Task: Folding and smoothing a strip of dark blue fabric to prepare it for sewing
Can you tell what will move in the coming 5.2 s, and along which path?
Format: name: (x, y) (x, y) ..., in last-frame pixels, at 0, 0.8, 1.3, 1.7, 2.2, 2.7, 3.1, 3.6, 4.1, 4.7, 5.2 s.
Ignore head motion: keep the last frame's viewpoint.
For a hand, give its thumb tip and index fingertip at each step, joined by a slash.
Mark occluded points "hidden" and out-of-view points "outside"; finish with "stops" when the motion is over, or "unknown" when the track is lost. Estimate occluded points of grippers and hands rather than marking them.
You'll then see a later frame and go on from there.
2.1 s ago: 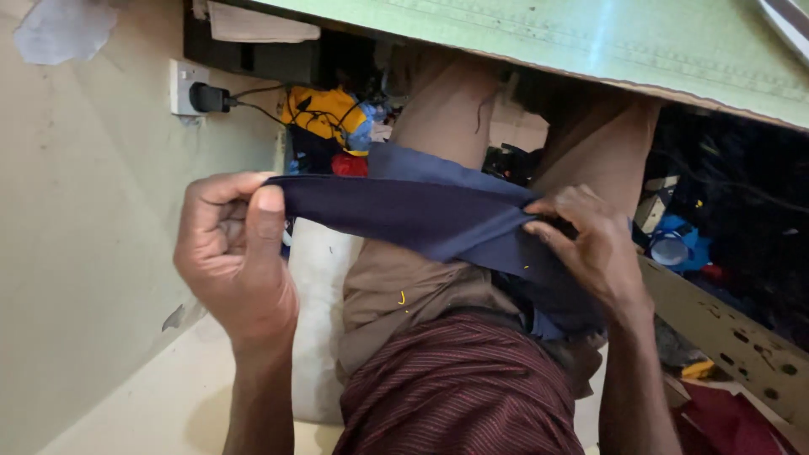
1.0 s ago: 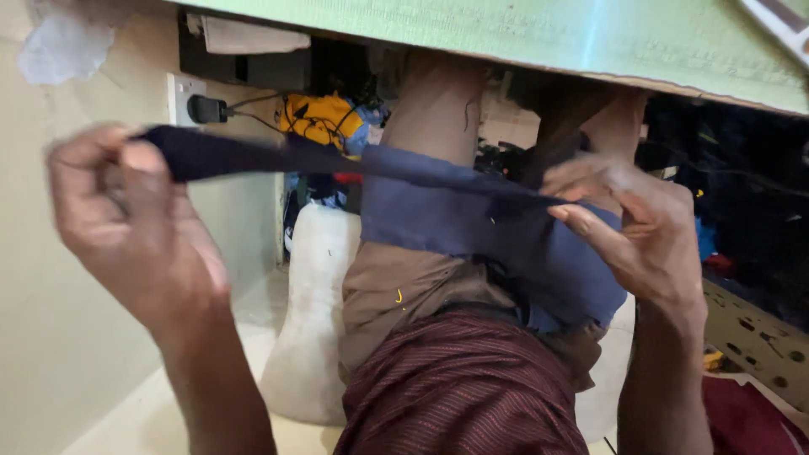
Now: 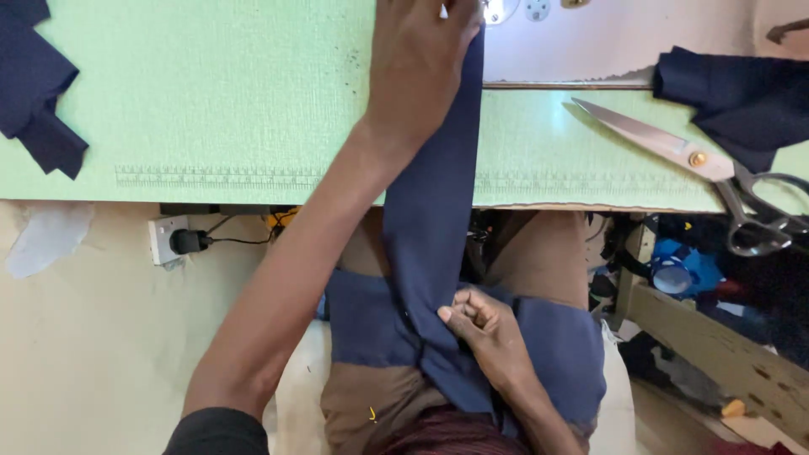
dark blue fabric strip: (432, 215) (425, 206) (429, 131) (426, 142) (421, 156) (436, 67) (428, 38) outside hidden hidden hidden
left hand: (465, 6)/(467, 13) (467, 49)/(475, 3) (381, 223)/(361, 205) (413, 255)/(401, 243) (413, 267)/(394, 273) (448, 177)/(458, 158) (438, 168)/(451, 156) (453, 62)/(463, 46) unknown
right hand: (442, 310)/(453, 314) (424, 306)/(451, 329) (427, 255)/(436, 261) (444, 236)/(448, 232) (434, 282)/(436, 278) (444, 242)/(460, 235) (497, 128)/(495, 106) (508, 79)/(484, 45) (495, 127)/(485, 119) (354, 289)/(355, 273) (287, 300)/(281, 282)

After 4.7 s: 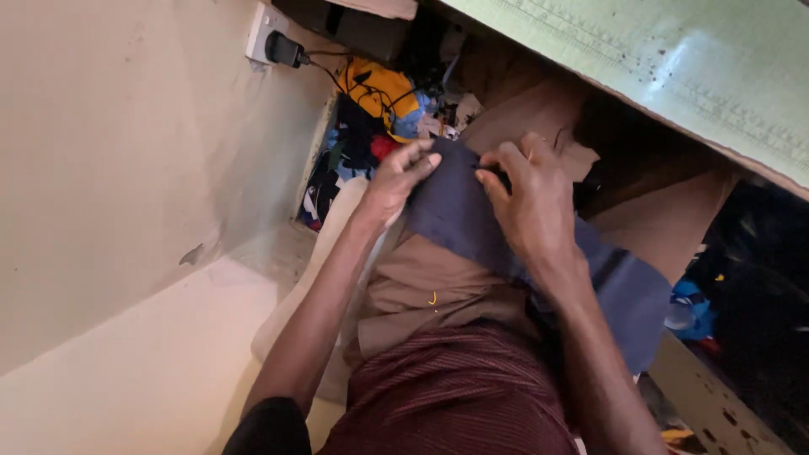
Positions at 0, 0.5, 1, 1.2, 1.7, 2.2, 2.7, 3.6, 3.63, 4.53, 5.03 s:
dark blue fabric strip: (487, 227) (493, 234) (505, 226) (514, 232) (517, 233) (458, 236) (463, 247) (501, 241) (504, 245) (606, 108) (617, 134)
left hand: (442, 158)/(439, 143) (409, 148)/(416, 140) (414, 166)/(411, 155) (416, 166)/(405, 153) (418, 174)/(421, 165) (412, 178)/(420, 159) (420, 199)/(428, 182) (375, 195)/(371, 185) (375, 197)/(369, 187) unknown
right hand: (480, 173)/(492, 157) (416, 150)/(423, 127) (419, 306)/(408, 299) (405, 288)/(408, 289) (415, 287)/(422, 289) (417, 186)/(420, 171) (439, 189)/(451, 175) (582, 260)/(594, 228) (582, 261)/(592, 226) (594, 281)/(589, 302) (556, 224)/(557, 235)

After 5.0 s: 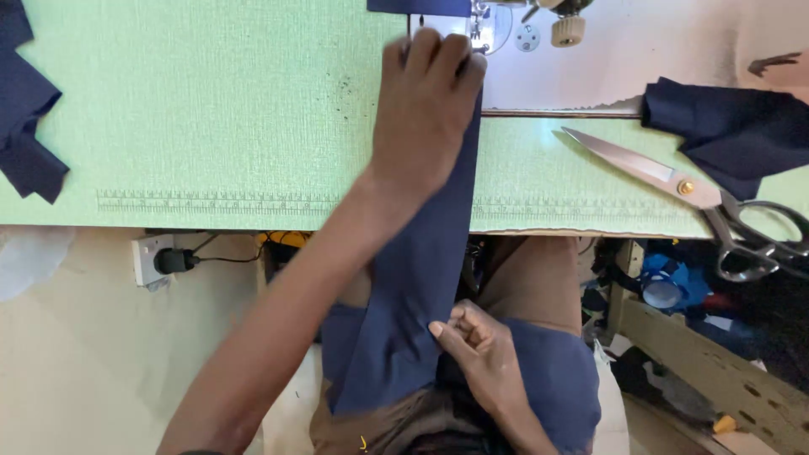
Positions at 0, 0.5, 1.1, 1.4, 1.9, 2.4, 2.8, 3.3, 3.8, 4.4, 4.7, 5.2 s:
dark blue fabric strip: (423, 246) (412, 241) (422, 161) (422, 184) (424, 125) (424, 70) (425, 7) hidden hidden hidden hidden hidden
dark blue fabric strip: hidden hidden hidden hidden hidden hidden hidden (392, 370) (355, 361) (409, 367) (400, 389) (395, 368)
left hand: (452, 81)/(474, 56) (468, 88)/(476, 42) (376, 260)/(359, 239) (403, 298)/(387, 295) (432, 221)/(437, 195) (439, 170)/(454, 153) (461, 70)/(467, 52) (340, 271)/(363, 255) (307, 335)/(304, 321) (294, 350)/(280, 326) (277, 370)/(276, 345) (243, 367)/(240, 370)
right hand: (435, 325)/(443, 333) (430, 325)/(452, 345) (431, 280)/(443, 297) (444, 293)/(444, 293) (444, 264)/(465, 248) (497, 139)/(490, 122) (499, 91)/(484, 60) (401, 328)/(395, 329) (340, 325)/(338, 313) (301, 351)/(297, 343) (289, 364)/(283, 352) (510, 354)/(516, 345)

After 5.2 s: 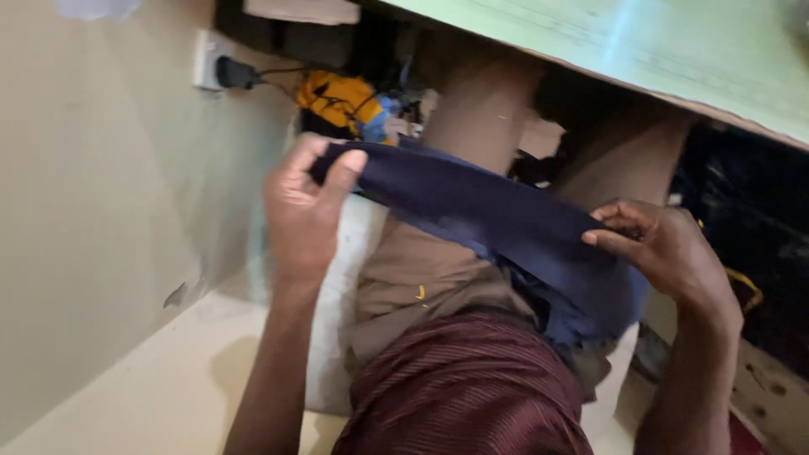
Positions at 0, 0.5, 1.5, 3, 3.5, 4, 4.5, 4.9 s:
dark blue fabric strip: (487, 212) (508, 207) (474, 99) (563, 74) (581, 21) (562, 54) (570, 37) outside
left hand: (356, 153)/(348, 159) (346, 129)/(340, 135) (205, 4)/outside outside (526, 85)/(501, 59) (521, 127)/(508, 131) (528, 150)/(501, 131) (604, 51)/(606, 16)
right hand: (586, 239)/(591, 234) (610, 226)/(607, 226) (602, 232)/(608, 237) (505, 215)/(528, 238) (507, 182)/(538, 210) (533, 179)/(541, 182) (528, 192)/(535, 185) (555, 152)/(581, 147)

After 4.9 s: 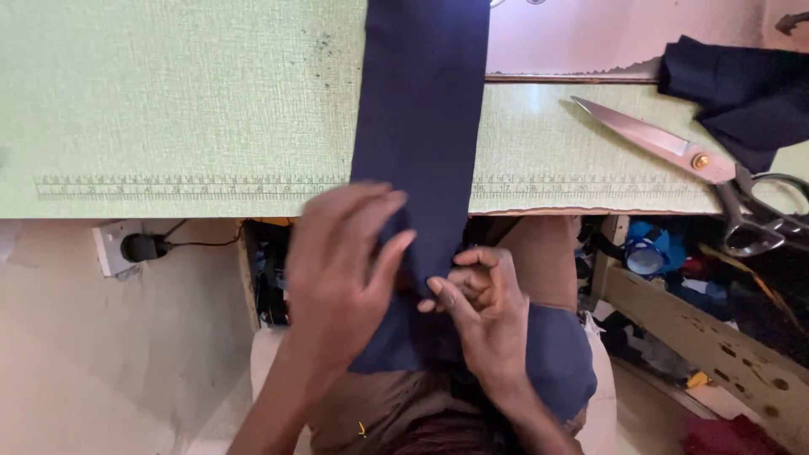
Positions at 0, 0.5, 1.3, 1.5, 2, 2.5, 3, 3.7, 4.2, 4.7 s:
dark blue fabric strip: (420, 120) (417, 60) outside hidden hidden hidden hidden hidden hidden hidden
dark blue fabric strip: hidden hidden hidden hidden (372, 350) (413, 358) (425, 360) (424, 359) (422, 355) (334, 410)
left hand: (410, 226)/(399, 197) (442, 192)/(451, 171) (460, 3)/outside (442, 53)/(457, 15) (316, 304)/(317, 290) (283, 343)/(276, 330) (255, 338)/(267, 309) (311, 348)/(307, 342) (319, 321)/(311, 300) (298, 387)/(295, 374)
right hand: (432, 280)/(458, 266) (465, 194)/(472, 167) (491, 62)/(486, 46) (498, 109)/(489, 99) (321, 329)/(312, 315) (291, 336)/(284, 321) (309, 345)/(296, 335) (331, 355)/(333, 336) (304, 392)/(299, 394) (300, 389)/(295, 376)

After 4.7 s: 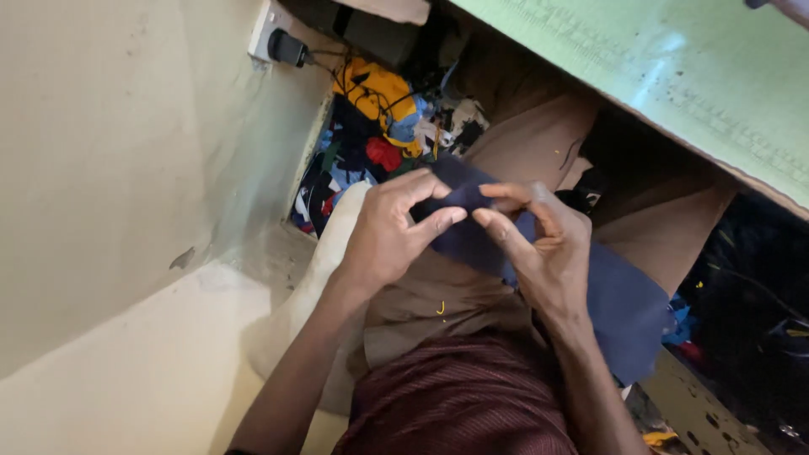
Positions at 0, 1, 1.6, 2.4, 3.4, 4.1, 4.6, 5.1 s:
dark blue fabric strip: (493, 246) (580, 264) (500, 252) (527, 260) (586, 181) (649, 143) (609, 161) (623, 143)
left hand: (466, 212)/(460, 203) (443, 176)/(450, 165) (459, 190)/(475, 195) (435, 210)/(428, 204) unknown
right hand: (475, 212)/(479, 197) (454, 228)/(453, 218) (471, 191)/(483, 185) (599, 279)/(606, 267) (656, 334)/(667, 316) (574, 227)/(581, 244) (552, 240)/(558, 253) (561, 227)/(569, 250)

